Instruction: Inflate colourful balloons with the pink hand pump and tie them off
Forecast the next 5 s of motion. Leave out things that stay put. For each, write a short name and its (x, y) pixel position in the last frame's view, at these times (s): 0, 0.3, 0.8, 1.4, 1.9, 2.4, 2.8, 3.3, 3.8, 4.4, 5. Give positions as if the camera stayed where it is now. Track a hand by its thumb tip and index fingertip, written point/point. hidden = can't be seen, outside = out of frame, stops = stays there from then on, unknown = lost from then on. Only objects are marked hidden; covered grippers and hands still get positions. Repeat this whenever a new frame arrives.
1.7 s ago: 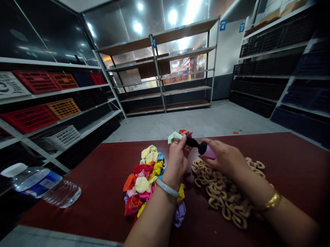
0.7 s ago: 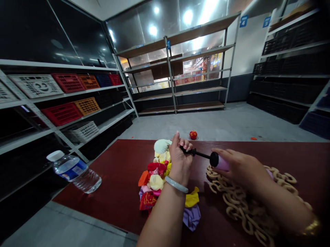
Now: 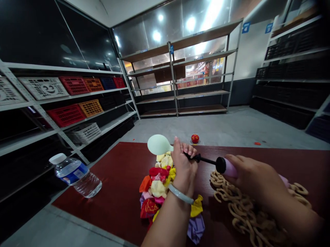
pink hand pump with black nozzle: (230, 168) (223, 170) (232, 165) (223, 171) (235, 165) (226, 171) (233, 166) (227, 171) (230, 167) (230, 170) (234, 167)
pale green balloon: (158, 145) (164, 144) (141, 146) (165, 146) (142, 146) (164, 145) (139, 144) (162, 144) (141, 143) (157, 144) (142, 144)
left hand: (176, 136)/(182, 150) (185, 137)/(192, 153) (154, 135)/(164, 147) (186, 138)/(194, 154) (162, 135)/(167, 148) (189, 139)/(198, 156) (162, 135)/(168, 148) (186, 139)/(193, 154) (167, 135)/(172, 148) (182, 138)/(189, 153) (169, 135)/(175, 149)
right hand: (226, 172)/(225, 157) (217, 172)/(218, 160) (228, 170)/(226, 155) (216, 174)/(216, 161) (230, 169)/(227, 155) unknown

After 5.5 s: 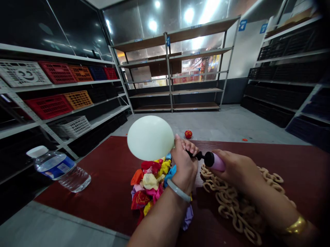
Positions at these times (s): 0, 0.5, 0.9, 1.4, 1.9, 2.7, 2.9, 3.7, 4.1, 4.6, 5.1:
pink hand pump with black nozzle: (218, 163) (219, 158) (223, 161) (214, 163) (223, 159) (222, 160) (224, 159) (219, 160) (225, 158) (216, 163) (225, 160)
pale green balloon: (151, 138) (135, 136) (137, 139) (154, 133) (129, 140) (130, 136) (123, 141) (127, 139) (127, 143) (150, 141) (126, 137)
left hand: (177, 133)/(184, 147) (162, 129)/(168, 142) (163, 131)/(169, 143) (179, 133)/(184, 147) (158, 130)/(162, 142) (159, 129)/(164, 141) (156, 129)/(160, 141) (164, 129)/(169, 142) (161, 131)/(166, 143) (182, 136)/(190, 149) (157, 131)/(162, 142)
right hand: (212, 166)/(211, 153) (213, 164)/(212, 151) (216, 165)/(217, 150) (207, 168)/(210, 155) (218, 164)/(218, 151) (215, 165)/(216, 154) (218, 164)/(219, 153) (212, 164)/(213, 151) (220, 163)/(219, 149) (207, 167)/(210, 155) (221, 163)/(220, 154)

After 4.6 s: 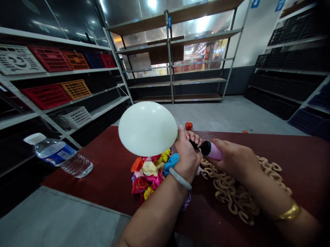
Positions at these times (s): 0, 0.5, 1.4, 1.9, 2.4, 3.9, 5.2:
pink hand pump with black nozzle: (215, 152) (224, 149) (219, 147) (221, 149) (218, 149) (224, 148) (232, 146)
pale green balloon: (148, 129) (124, 125) (119, 127) (147, 128) (142, 120) (123, 126) (115, 127)
left hand: (182, 124)/(189, 138) (156, 119)/(161, 131) (159, 118)/(166, 131) (176, 125)/(182, 136) (175, 121)/(182, 135) (164, 119)/(169, 131) (159, 118)/(162, 130)
right hand: (206, 155)/(210, 144) (220, 152)/(220, 143) (214, 152)/(214, 141) (216, 153)/(216, 141) (210, 153)/(211, 143) (215, 152)/(215, 141) (223, 151)/(221, 139)

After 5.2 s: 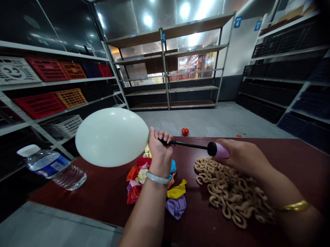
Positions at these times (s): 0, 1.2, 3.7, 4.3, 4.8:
pink hand pump with black nozzle: (221, 151) (217, 155) (294, 180) stops
pale green balloon: (112, 137) (120, 134) (223, 105) (263, 101) (217, 105)
left hand: (154, 126)/(157, 138) (163, 127)/(167, 139) (221, 159)/(218, 168) (224, 147)/(222, 156) (201, 135)/(201, 144)

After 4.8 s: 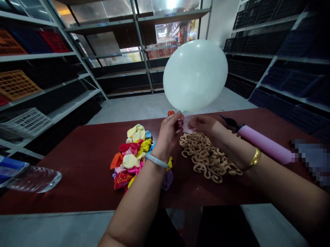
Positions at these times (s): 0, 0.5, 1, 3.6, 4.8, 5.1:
pale green balloon: (195, 75) (186, 90) (172, 89) (182, 92) (185, 87) (183, 91)
tan plastic hook: hidden hidden (189, 119) (181, 124) (188, 121) (190, 121)
left hand: (181, 112)/(182, 121) (174, 109)/(175, 114) (178, 112)/(180, 116) unknown
right hand: (188, 124)/(190, 129) (197, 139)/(199, 140) (190, 118)/(194, 119) (185, 120)/(184, 123) (190, 118)/(190, 119) (192, 116)/(192, 115)

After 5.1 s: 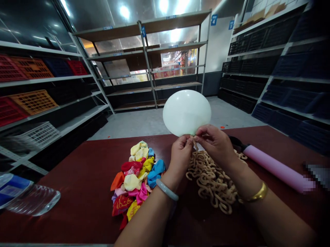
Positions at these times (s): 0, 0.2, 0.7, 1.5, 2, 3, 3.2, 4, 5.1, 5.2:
pink hand pump with black nozzle: (266, 163) (266, 163) (266, 163) (266, 163) (266, 163) (266, 163) (266, 163) (266, 163) (260, 154) (256, 139)
pale green balloon: (187, 113) (186, 117) (186, 113) (171, 119) (159, 119) hidden hidden hidden hidden hidden
tan plastic hook: (194, 141) (194, 141) (197, 141) (190, 138) (172, 125) hidden hidden hidden hidden hidden
blue balloon: (158, 169) (158, 169) (158, 169) (158, 169) (158, 169) (168, 156) (171, 152) (163, 135) hidden hidden
left hand: (195, 137)/(196, 141) (193, 137)/(196, 142) (197, 139)/(200, 143) (192, 140)/(193, 144) (194, 140)/(195, 147) (161, 126)/(167, 136) (147, 123)/(155, 133) (159, 128)/(164, 128) (150, 126)/(153, 127) (149, 126)/(154, 128)
right hand: (195, 137)/(196, 136) (194, 138)/(194, 137) (202, 134)/(202, 137) unknown

